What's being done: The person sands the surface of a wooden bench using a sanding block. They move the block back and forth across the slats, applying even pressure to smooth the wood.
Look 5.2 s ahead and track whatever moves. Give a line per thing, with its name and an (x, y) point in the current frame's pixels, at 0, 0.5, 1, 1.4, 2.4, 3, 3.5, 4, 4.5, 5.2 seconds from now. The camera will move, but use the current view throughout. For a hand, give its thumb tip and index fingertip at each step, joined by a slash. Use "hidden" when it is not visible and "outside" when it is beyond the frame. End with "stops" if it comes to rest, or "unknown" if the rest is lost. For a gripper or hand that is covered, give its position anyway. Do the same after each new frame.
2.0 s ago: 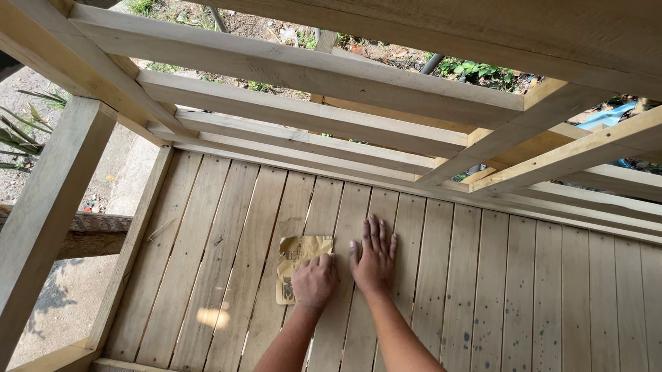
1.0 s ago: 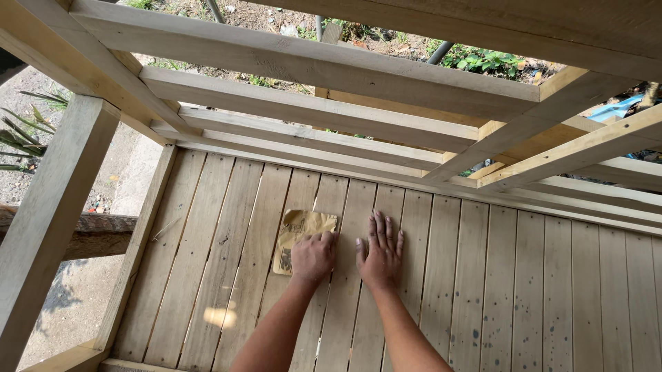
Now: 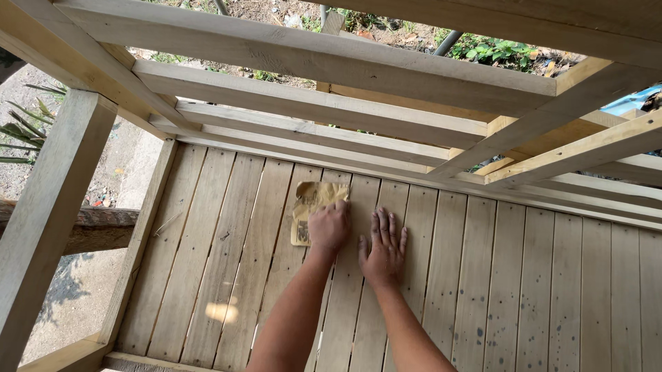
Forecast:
tan sandpaper sheet: (319, 211) (301, 283) (308, 210) (318, 203) (304, 247) (304, 263) (303, 234) (296, 253) (287, 281) (291, 289)
left hand: (347, 206)/(342, 207) (333, 284)/(326, 275) (337, 205)/(332, 187) (347, 200)/(344, 184) (335, 235)/(333, 217) (337, 267)/(342, 245) (329, 249)/(337, 230) (320, 271)/(328, 254) (311, 300)/(321, 279) (307, 319)/(324, 307)
right hand: (363, 236)/(376, 211) (361, 234)/(375, 210) (364, 235)/(377, 212) (361, 237)/(374, 213) (358, 236)/(372, 212) (354, 285)/(367, 253) (335, 344)/(370, 302) (328, 334)/(365, 299) (335, 339)/(355, 306) (332, 341)/(361, 322)

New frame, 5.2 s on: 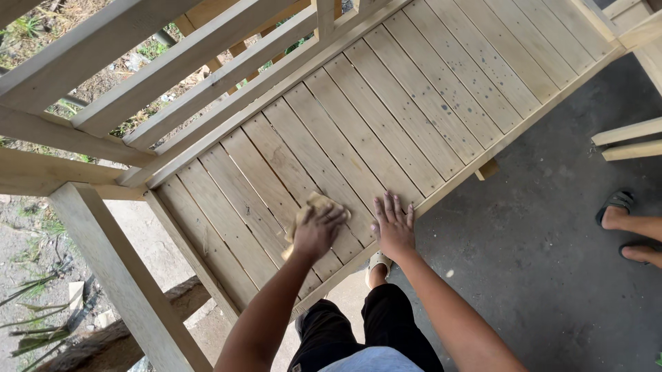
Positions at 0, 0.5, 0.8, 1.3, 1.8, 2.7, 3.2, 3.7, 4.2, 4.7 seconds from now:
tan sandpaper sheet: (316, 220) (326, 203) (342, 221) (355, 223) (410, 188) (346, 239) (346, 230) (346, 236) (359, 220) (354, 211)
left hand: (342, 225)/(346, 210) (348, 216)/(356, 207) (365, 226)/(372, 212) (382, 238)/(388, 226) (337, 181)/(325, 166) (315, 194)/(310, 174) stops
right hand: (372, 224)/(376, 195) (384, 212)/(386, 190) (390, 211)/(388, 191) (407, 218)/(399, 204) (398, 185)/(411, 178) (343, 251)/(348, 227) (344, 251)/(352, 226) (341, 241)/(350, 220) (356, 233)/(368, 213) (353, 221)/(363, 199)

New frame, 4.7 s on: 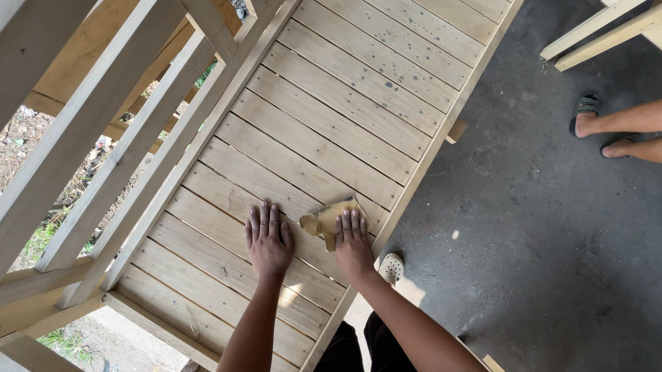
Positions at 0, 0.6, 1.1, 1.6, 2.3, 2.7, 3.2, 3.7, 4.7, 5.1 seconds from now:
tan sandpaper sheet: (334, 221) (310, 174) (302, 172) (345, 181) (374, 165) (354, 193) (357, 194) (306, 222) (334, 246) (327, 251)
left hand: (283, 223)/(272, 204) (283, 222)/(271, 203) (282, 222)/(272, 203) (284, 223)/(273, 204) (283, 218)/(272, 199) (285, 208)/(271, 186) (294, 230)/(284, 204) (293, 232)/(284, 215) stops
right hand: (336, 232)/(338, 206) (316, 197)/(315, 172) (304, 187)/(302, 162) (343, 202)/(351, 178) (364, 186)/(378, 160) (358, 208)/(364, 181) (360, 205)/(363, 178) (326, 225)/(319, 201) (335, 244)/(355, 224) (333, 248)/(348, 224)

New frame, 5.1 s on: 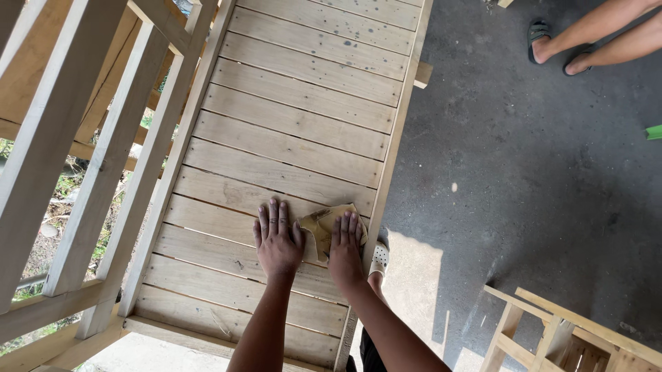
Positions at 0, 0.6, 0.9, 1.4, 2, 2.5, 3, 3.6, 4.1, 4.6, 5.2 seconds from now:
tan sandpaper sheet: (331, 228) (304, 198) (330, 215) (315, 218) (331, 239) (332, 237) (336, 232) (334, 235) (329, 169) (332, 175) (332, 219)
left hand: (296, 221)/(281, 201) (295, 225)/(280, 204) (295, 224)/(277, 208) (269, 224)/(256, 206) (260, 226)/(239, 211) (260, 227)/(239, 211) (258, 223)/(236, 207) (311, 204)/(311, 188) (337, 189)/(338, 159) (353, 228)/(353, 188) (355, 241)/(356, 228)
right hand: (336, 225)/(343, 197) (307, 212)/(298, 183) (336, 221)/(319, 196) (321, 225)/(307, 198) (337, 250)/(322, 222) (336, 243)/(342, 215) (338, 237)/(351, 212) (333, 247)/(333, 238) (370, 193)/(382, 170) (362, 200)/(372, 181) (361, 205)/(372, 188)

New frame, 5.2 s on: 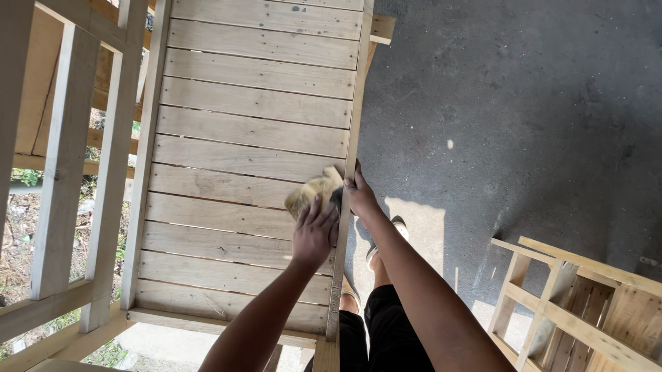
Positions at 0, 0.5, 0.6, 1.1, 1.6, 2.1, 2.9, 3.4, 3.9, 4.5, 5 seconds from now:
tan sandpaper sheet: (316, 194) (316, 202) (318, 181) (321, 162) (321, 163) (321, 173) (323, 158) (316, 185) (315, 194) (311, 225) (302, 191)
left hand: (340, 213)/(341, 200) (340, 217)/(339, 206) (339, 202)/(341, 191) (340, 201)/(342, 184) (338, 196)/(339, 182) (340, 202)/(341, 187) (342, 188)/(342, 175) (336, 220)/(336, 205) (335, 226)/(334, 209) (329, 250)/(335, 232) (310, 210)/(311, 192)
right hand: (343, 176)/(354, 158) (348, 173)/(358, 155) (349, 174)/(358, 157) (349, 174)/(358, 157) (349, 174)/(360, 154) (349, 173)/(359, 154) (348, 173)/(359, 153) (346, 176)/(354, 159) (345, 207)/(344, 205) (340, 189)/(356, 175) (350, 180)/(357, 178)

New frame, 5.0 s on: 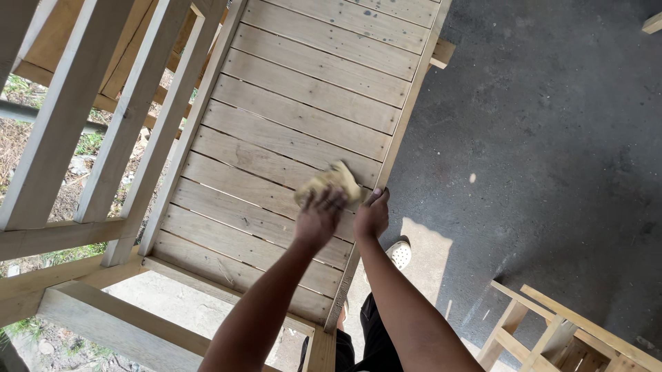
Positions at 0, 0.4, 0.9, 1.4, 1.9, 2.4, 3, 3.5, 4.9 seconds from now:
tan sandpaper sheet: (329, 187) (336, 195) (315, 175) (318, 189) (312, 191) (257, 171) (296, 164) (259, 155) (221, 167)
left hand: (332, 207)/(337, 190) (339, 211)/(343, 195) (332, 196)/(335, 181) (346, 202)/(338, 182) (338, 186)/(320, 171) (287, 156)/(265, 147) (311, 170)/(309, 168) (258, 225)/(245, 245) (272, 229)/(258, 247)
right hand: (378, 188)/(384, 188) (381, 191)/(383, 188) (382, 190)/(388, 186) (363, 193)/(385, 169) (354, 196)/(336, 164) (310, 151)/(288, 137) (308, 146)/(269, 110) (276, 149)/(243, 163) (241, 172)/(216, 180)

